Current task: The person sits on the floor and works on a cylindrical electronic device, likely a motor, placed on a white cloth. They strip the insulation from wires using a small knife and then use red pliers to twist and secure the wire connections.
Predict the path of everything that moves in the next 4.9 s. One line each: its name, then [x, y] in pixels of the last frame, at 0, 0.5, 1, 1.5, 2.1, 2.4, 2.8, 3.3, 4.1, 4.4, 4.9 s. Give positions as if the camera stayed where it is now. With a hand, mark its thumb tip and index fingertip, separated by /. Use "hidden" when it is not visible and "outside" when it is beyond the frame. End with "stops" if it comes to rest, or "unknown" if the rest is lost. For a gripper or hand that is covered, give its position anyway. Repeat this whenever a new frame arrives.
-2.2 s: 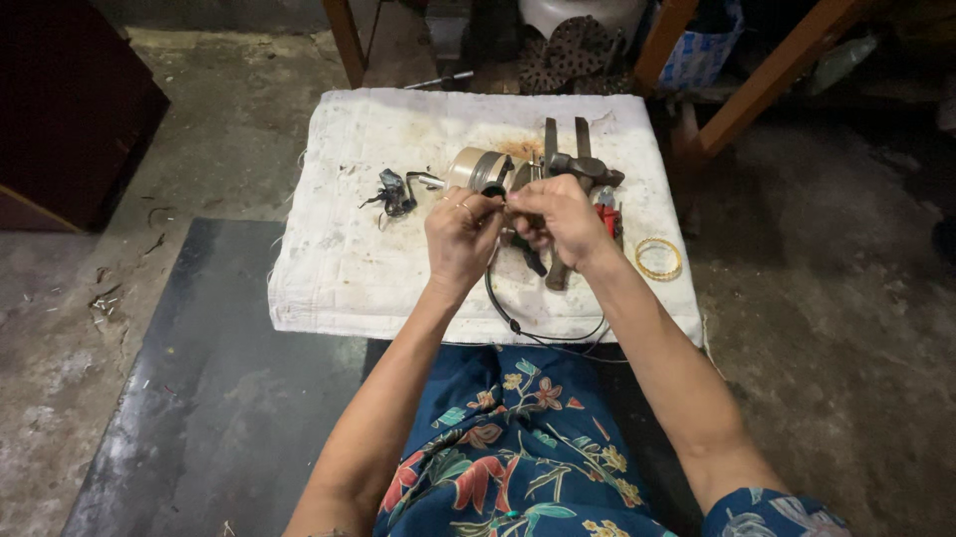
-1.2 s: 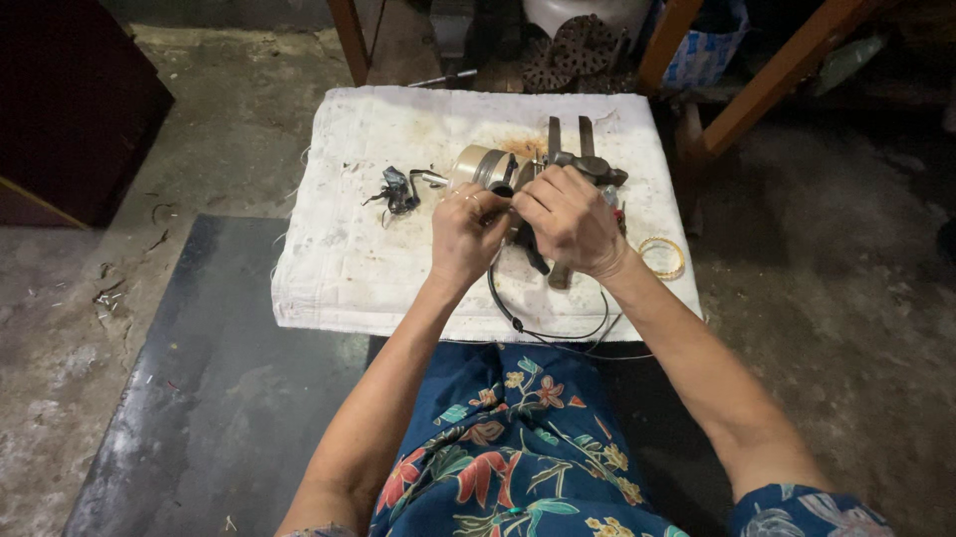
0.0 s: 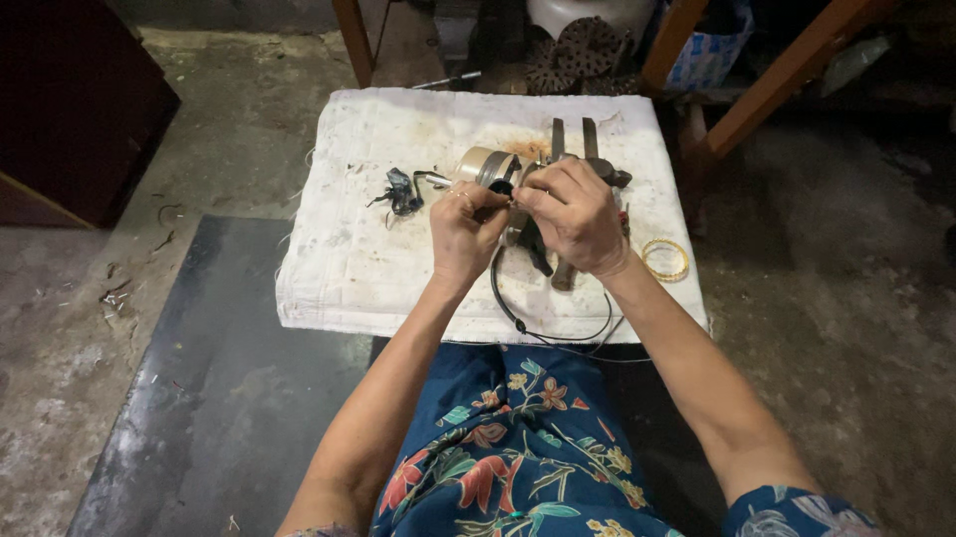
left hand: [503, 205]/[499, 202] [510, 210]/[504, 206] [509, 209]/[503, 209] [511, 211]/[505, 208] [523, 212]/[513, 209] stops
right hand: [524, 202]/[517, 193] [528, 204]/[526, 201] [524, 195]/[522, 218] [532, 204]/[523, 195] [531, 197]/[532, 219] [543, 184]/[531, 216] [534, 209]/[529, 199] [529, 206]/[533, 203] [548, 190]/[545, 194] [533, 206]/[531, 198] [533, 208]/[542, 212]

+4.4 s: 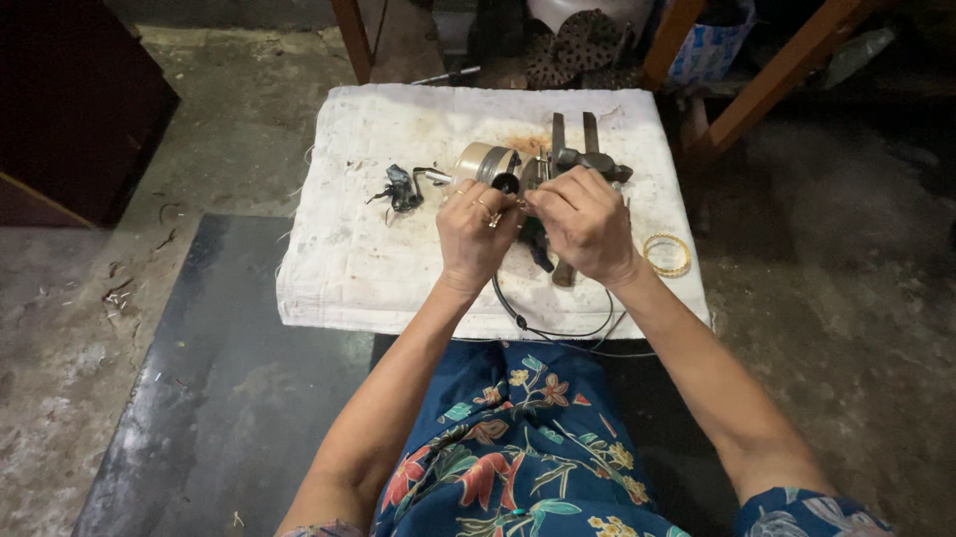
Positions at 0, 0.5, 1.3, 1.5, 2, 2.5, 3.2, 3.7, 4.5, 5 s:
left hand: [519, 209]/[508, 207] [521, 207]/[513, 209] [517, 208]/[510, 204] [517, 208]/[509, 203] [525, 219]/[478, 179] [530, 191]/[532, 177] [517, 180]/[519, 175] [510, 181]/[510, 181] stops
right hand: [532, 202]/[529, 194] [532, 204]/[541, 208] [532, 201]/[530, 194] [529, 200]/[528, 204] [544, 169]/[544, 179] [547, 155]/[543, 166] [540, 148]/[537, 159] [587, 209]/[586, 205] [542, 256]/[555, 228] [601, 270]/[600, 255]

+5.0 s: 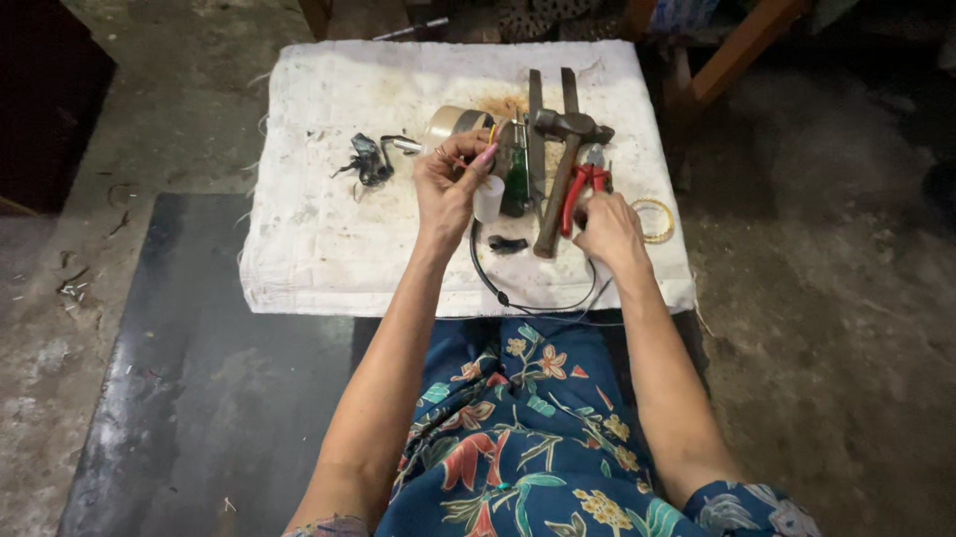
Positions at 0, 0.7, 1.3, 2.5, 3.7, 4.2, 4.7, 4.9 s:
white capacitor with wire leads: [487, 200] [491, 204] [495, 213] [493, 234] stops
small strip of black electrical tape: hidden hidden hidden [522, 167] [511, 185] stops
left hand: [491, 154]/[491, 152] [500, 162]/[501, 160] [512, 182]/[509, 175] [511, 178]/[505, 157] [508, 188]/[500, 152] [502, 186]/[501, 165] stops
right hand: [585, 235]/[584, 220] [602, 197]/[592, 186] [581, 169]/[581, 167] [539, 169]/[541, 155] [526, 182]/[527, 179] [540, 175]/[532, 174] [525, 186]/[523, 181] [531, 184]/[528, 180]

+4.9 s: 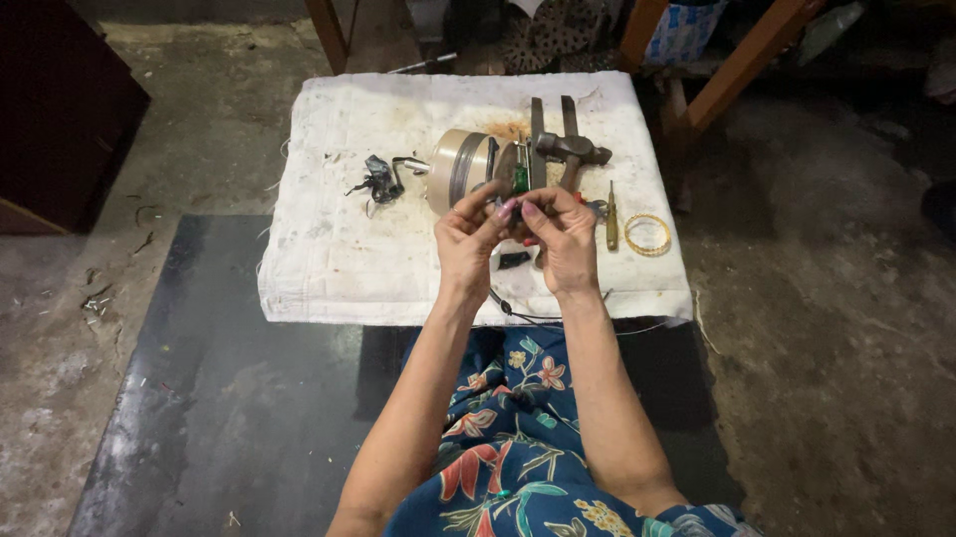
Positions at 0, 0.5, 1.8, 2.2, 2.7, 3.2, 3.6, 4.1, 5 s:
left hand: [506, 210]/[499, 185] [508, 205]/[497, 178] [496, 195]/[482, 176] [488, 192]/[487, 177] [502, 195]/[492, 180] [504, 198]/[498, 190] [499, 200]/[499, 185] [498, 206]/[507, 190] [502, 221]/[510, 201]
right hand: [527, 207]/[525, 203] [527, 207]/[526, 208] [523, 203]/[518, 215] [526, 203]/[515, 210] [531, 200]/[523, 207] [537, 201]/[527, 209] [538, 200]/[528, 203] [527, 204]/[553, 193] [540, 210]/[536, 211]

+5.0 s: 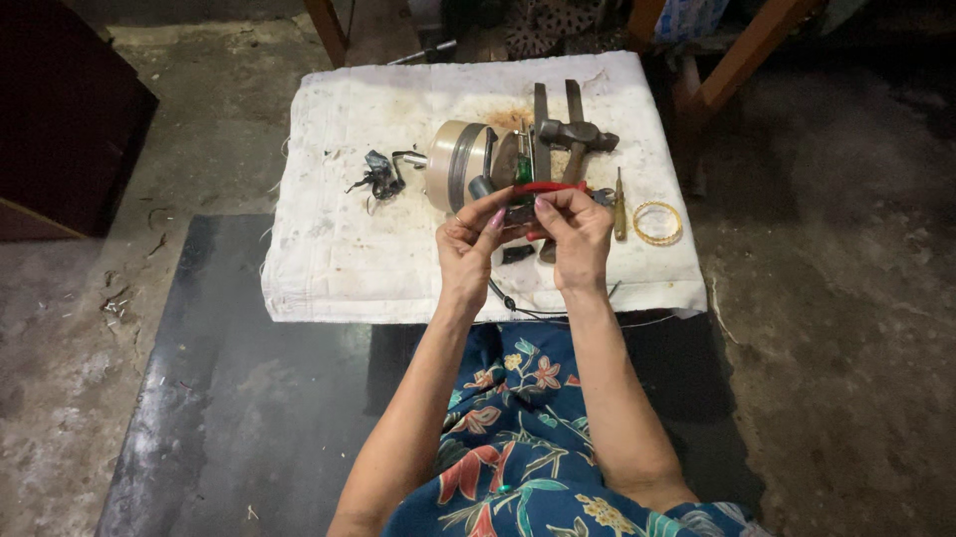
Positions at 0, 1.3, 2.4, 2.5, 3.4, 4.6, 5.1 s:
left hand: [501, 214]/[509, 192] [504, 219]/[497, 162] [503, 251]/[484, 215] [501, 245]/[490, 212] [501, 227]/[499, 210] stops
right hand: [540, 201]/[536, 202] [520, 221]/[523, 194] [528, 215]/[533, 215] [519, 223]/[526, 221] [512, 218]/[516, 218] [511, 220]/[511, 207] [516, 217]/[520, 212]

